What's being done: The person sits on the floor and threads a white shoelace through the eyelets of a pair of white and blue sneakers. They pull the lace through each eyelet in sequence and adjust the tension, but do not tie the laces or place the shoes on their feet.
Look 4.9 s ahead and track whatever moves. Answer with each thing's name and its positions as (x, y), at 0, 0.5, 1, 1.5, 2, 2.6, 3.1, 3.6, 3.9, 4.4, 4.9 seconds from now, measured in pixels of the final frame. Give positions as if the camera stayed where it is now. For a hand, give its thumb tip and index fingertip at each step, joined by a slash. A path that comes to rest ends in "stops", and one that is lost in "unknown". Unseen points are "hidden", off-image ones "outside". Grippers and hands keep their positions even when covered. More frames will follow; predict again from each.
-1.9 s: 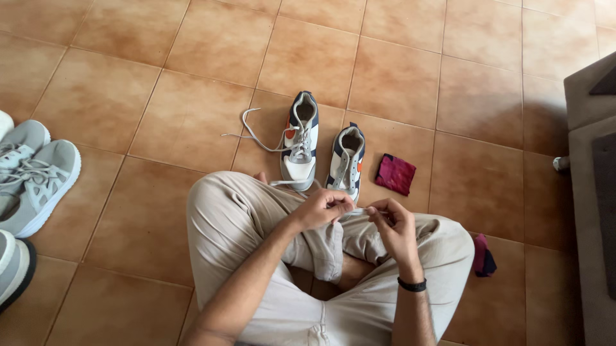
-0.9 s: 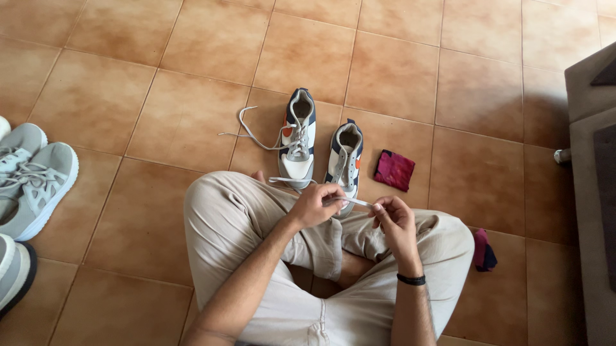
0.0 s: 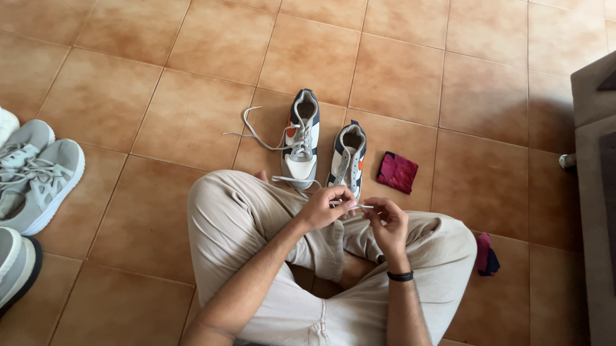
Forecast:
loose white shoelace: (337, 202) (339, 202) (354, 211) (353, 228) (406, 253) (393, 232) (385, 238) (370, 250) (356, 250) (343, 250) (343, 260)
left hand: (355, 204)/(353, 206) (352, 207)/(347, 208) (356, 211)/(359, 219) (372, 215)/(376, 226) (403, 265)/(405, 283) (389, 236)/(402, 256) (378, 244)/(395, 261) (361, 240)/(373, 258) (326, 225)/(342, 241) (316, 216)/(327, 236) (299, 197)/(309, 215)
right hand: (368, 210)/(368, 201) (366, 209)/(363, 203) (370, 211)/(365, 207) (384, 218)/(379, 213) (433, 247)/(413, 253) (393, 240)/(393, 217) (386, 242)/(385, 233) (360, 250)/(372, 241) (370, 255)/(371, 247) (353, 254)/(351, 247) (356, 265)/(350, 262)

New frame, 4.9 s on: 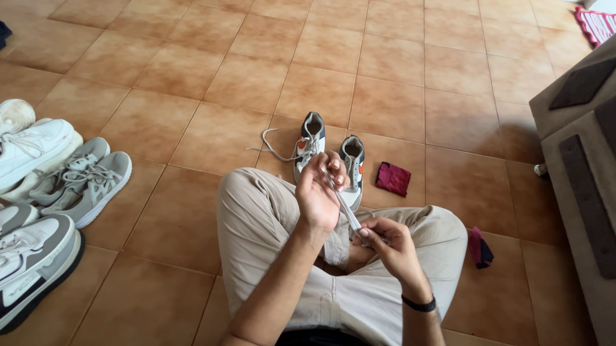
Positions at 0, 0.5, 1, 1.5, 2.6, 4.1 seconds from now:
loose white shoelace: (350, 216) (368, 205) (360, 213) (374, 214) (361, 217) (366, 208)
left hand: (313, 157)/(321, 171) (315, 159)/(321, 173) (306, 155)/(311, 170) (259, 153)/(264, 163) (243, 155)/(248, 167) (350, 187)/(364, 202)
right hand: (362, 230)/(357, 229) (396, 232)/(397, 230) (386, 235)/(386, 234) (473, 248)/(473, 242) (466, 273)/(464, 269) (361, 210)/(365, 203)

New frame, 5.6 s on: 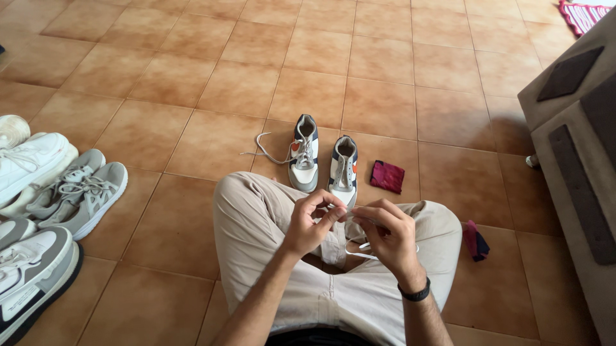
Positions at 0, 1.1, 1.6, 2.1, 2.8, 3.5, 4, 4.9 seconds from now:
left hand: (343, 209)/(341, 207) (356, 224)/(351, 228) (352, 223)/(347, 224) (350, 230)/(346, 230) (340, 231)/(345, 230) (343, 236)/(340, 237) (344, 238)/(342, 237) (343, 242)/(342, 241)
right hand: (358, 219)/(355, 209) (362, 227)/(358, 220) (364, 226)/(360, 219) (363, 237)/(365, 231) (358, 244)/(368, 229) (367, 241)/(364, 236) (364, 249)/(370, 246) (368, 240)/(368, 233)

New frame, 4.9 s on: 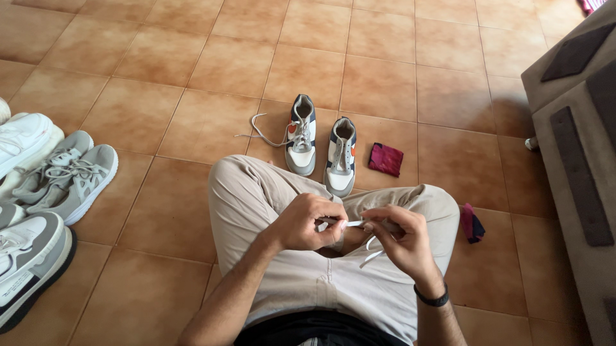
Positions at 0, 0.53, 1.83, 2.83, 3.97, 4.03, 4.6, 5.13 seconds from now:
loose white shoelace: (356, 224) (366, 243) (353, 227) (356, 230) (356, 232) (356, 232) (365, 234) (358, 233)
left hand: (342, 228)/(341, 226) (356, 223)/(343, 221) (341, 227)/(339, 231) (338, 229)/(336, 233) (347, 230)/(335, 236) (346, 230)/(334, 237) (353, 233)/(339, 232) (347, 229)/(334, 238)
right hand: (367, 225)/(367, 219) (362, 222)/(361, 218) (366, 233)/(370, 231) (365, 234)/(363, 229) (365, 232)/(363, 241) stops

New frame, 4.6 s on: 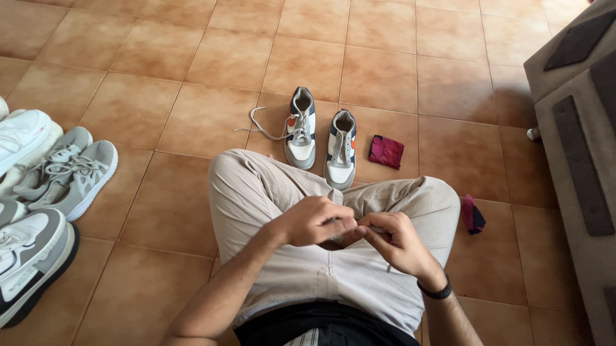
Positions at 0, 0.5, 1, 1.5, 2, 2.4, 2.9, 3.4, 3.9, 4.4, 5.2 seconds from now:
left hand: (351, 228)/(338, 227) (345, 225)/(333, 233) (339, 223)/(329, 230) (352, 224)/(335, 232) (341, 222)/(329, 230) (336, 222)/(324, 229) (352, 225)/(343, 238) (346, 226)/(338, 231) (335, 221)/(325, 227) (349, 216)/(335, 237) (353, 225)/(341, 237)
right hand: (359, 231)/(360, 232) (364, 230)/(361, 235) (361, 233)/(360, 232) (361, 225)/(363, 228) (369, 229)/(376, 237) (368, 231)/(366, 229) (366, 230)/(368, 232) (371, 229)/(372, 233) (386, 229)/(382, 225) (381, 228)/(380, 229) (375, 232)/(378, 234)

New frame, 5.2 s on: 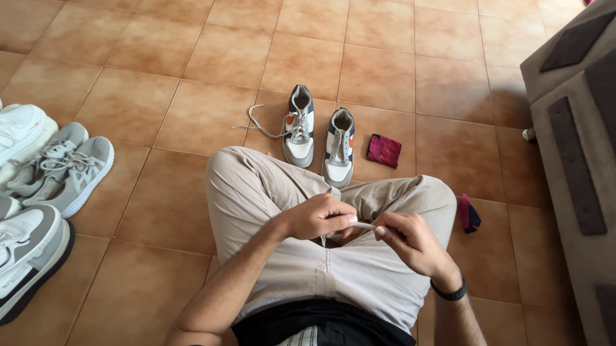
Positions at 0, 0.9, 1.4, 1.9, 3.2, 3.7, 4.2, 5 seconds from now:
loose white shoelace: (363, 226) (374, 224) (391, 221) (393, 219) (371, 222) (352, 226) stops
left hand: (353, 222)/(340, 235) (355, 222)/(343, 230) (338, 211)/(328, 222) (336, 212)/(325, 222) (335, 219)/(326, 226) (344, 225)/(341, 230) (339, 225)/(331, 228) (341, 228)/(334, 231)
right hand: (374, 230)/(377, 232) (390, 231)/(396, 225) (493, 238)/(477, 252) (467, 230)/(462, 234) (414, 223)/(419, 209) (355, 232)/(350, 227) (360, 231)/(358, 227) (354, 230)/(352, 225)

